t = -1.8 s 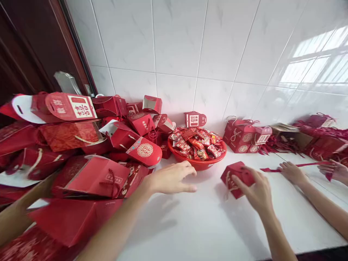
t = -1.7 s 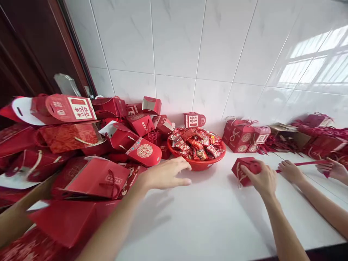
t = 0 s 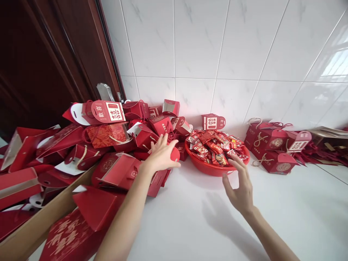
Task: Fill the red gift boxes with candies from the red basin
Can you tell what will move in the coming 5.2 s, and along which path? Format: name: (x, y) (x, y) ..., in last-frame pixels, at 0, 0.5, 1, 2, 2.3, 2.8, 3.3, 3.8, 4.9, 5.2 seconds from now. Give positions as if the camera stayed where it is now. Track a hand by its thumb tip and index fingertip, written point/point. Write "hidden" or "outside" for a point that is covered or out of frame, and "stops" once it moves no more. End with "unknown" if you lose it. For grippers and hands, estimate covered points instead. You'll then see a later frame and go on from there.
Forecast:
red gift box with gold emblem and red cord handles: (173, 155) (174, 155) (169, 156) (199, 202) (201, 201) (205, 190) stops
left hand: (177, 163)/(176, 141) (177, 159)/(176, 142) (167, 146)/(171, 143) (204, 178)/(207, 178) (190, 190)/(197, 171) (190, 187)/(197, 163) (197, 160)/(201, 152) (203, 147)/(207, 145) (204, 151)/(201, 139) (199, 146)/(198, 136)
right hand: (227, 173)/(229, 159) (219, 181)/(218, 171) (217, 183)/(214, 175) (200, 199)/(203, 196) (210, 205)/(214, 191) (214, 194)/(218, 185) (225, 152)/(225, 156) (210, 141)/(208, 143) (232, 139)/(234, 143) (231, 140)/(233, 142)

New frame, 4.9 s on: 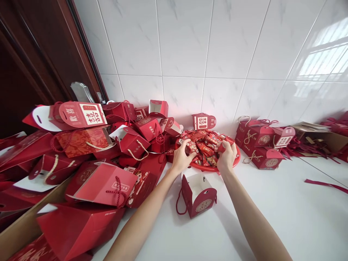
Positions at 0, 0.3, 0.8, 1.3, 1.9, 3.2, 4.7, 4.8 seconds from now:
handful of red wrapped candies: (221, 147) (221, 148) (227, 138) (219, 145) (219, 145) (231, 152) (225, 146) (226, 144)
left hand: (194, 153)/(192, 140) (189, 148)/(189, 138) (180, 145)/(186, 143) (189, 151)/(192, 148) (203, 149)/(200, 145) (200, 163)/(204, 162) (206, 146)/(206, 149) (204, 145)/(204, 147)
right hand: (222, 140)/(225, 143) (221, 140)/(223, 142) (219, 140)/(220, 138) (216, 142)/(213, 137) (210, 143)/(208, 138) (224, 157)/(235, 156) (213, 151)/(220, 149) (218, 143)/(224, 148)

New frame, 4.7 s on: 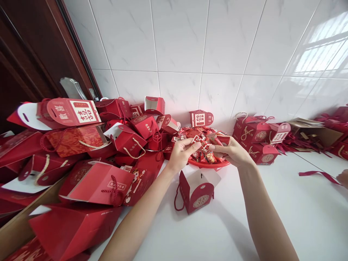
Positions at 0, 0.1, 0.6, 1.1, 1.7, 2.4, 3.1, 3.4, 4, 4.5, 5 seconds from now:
red and white wrapped candies: (194, 142) (193, 141) (192, 146) (193, 148) stops
handful of red wrapped candies: (222, 142) (223, 141) (243, 136) (230, 144) (232, 139) (219, 140) (220, 138) (223, 149) (230, 140) (232, 138) (216, 145)
left hand: (203, 143)/(203, 146) (201, 141)/(201, 144) (200, 146)/(198, 147) (200, 150)/(200, 148) (200, 149)/(199, 149) (202, 150)/(201, 148) stops
right hand: (210, 147)/(217, 146) (215, 139)/(221, 144) (228, 136)/(234, 137) (219, 148)/(226, 146) (218, 142)/(220, 137) (206, 140)/(211, 140) (211, 138)/(212, 139) (212, 157)/(221, 152) (219, 144)/(223, 139) (219, 136)/(221, 140) (202, 155)/(208, 149)

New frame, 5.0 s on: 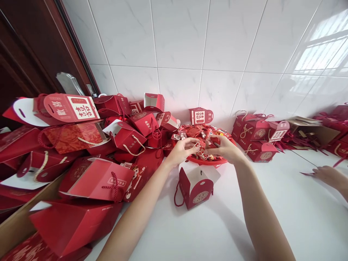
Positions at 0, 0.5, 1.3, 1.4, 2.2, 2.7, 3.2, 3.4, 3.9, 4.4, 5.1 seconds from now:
red gift box with gold emblem and red cord handles: (197, 186) (197, 186) (197, 188) (198, 188) (198, 190) (198, 189) (198, 189) (198, 190) (193, 195) (187, 196) (188, 195)
red and white wrapped candies: (195, 146) (195, 159) (196, 182) (196, 182) hidden hidden hidden hidden hidden hidden hidden
handful of red wrapped candies: (216, 142) (212, 148) (203, 154) (203, 159) (193, 184) (193, 184) (193, 184) (193, 184) (193, 184) (193, 184) hidden
left hand: (202, 149)/(200, 144) (195, 166)/(187, 166) (181, 188)/(184, 173) (181, 188)/(185, 174) (180, 189)/(185, 175) (180, 189)/(187, 171) (181, 191)/(188, 171) (181, 192)/(188, 173) (182, 193)/(190, 172) (176, 178)/(180, 169) (182, 189)/(177, 164)
right hand: (202, 152)/(208, 147) (198, 152)/(203, 153) (192, 152)/(197, 154) (191, 159)/(194, 159) (221, 140)/(222, 134) (216, 136)/(215, 132) (202, 170)/(198, 163) (203, 177)/(209, 171) (204, 192)/(192, 169) (198, 209)/(191, 177) (200, 201)/(193, 181)

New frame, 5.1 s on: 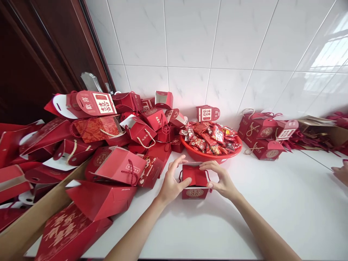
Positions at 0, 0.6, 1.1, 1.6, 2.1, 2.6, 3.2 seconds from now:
red gift box with gold emblem and red cord handles: (195, 183) (195, 183) (194, 180) (195, 178) (196, 178) (210, 176) (214, 181)
left hand: (189, 178)/(185, 156) (189, 172)/(190, 168) (190, 172)/(190, 166) (189, 170)/(190, 161) (184, 161)/(183, 156) (211, 146)/(215, 142) (219, 177)/(213, 154)
right hand: (206, 188)/(200, 171) (202, 173)/(205, 169) (204, 167)/(203, 177) (215, 163)/(214, 165) (201, 171)/(200, 168) (202, 157)/(206, 161) (216, 151)/(220, 156)

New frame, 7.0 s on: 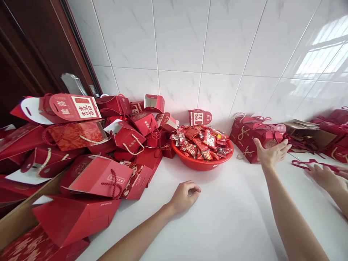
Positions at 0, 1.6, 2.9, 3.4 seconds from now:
pinkish-red gift box with label and dark red cord: (102, 178) hidden (209, 192) (205, 193)
right hand: (252, 138)/(281, 136) (206, 138)/(210, 126) unknown

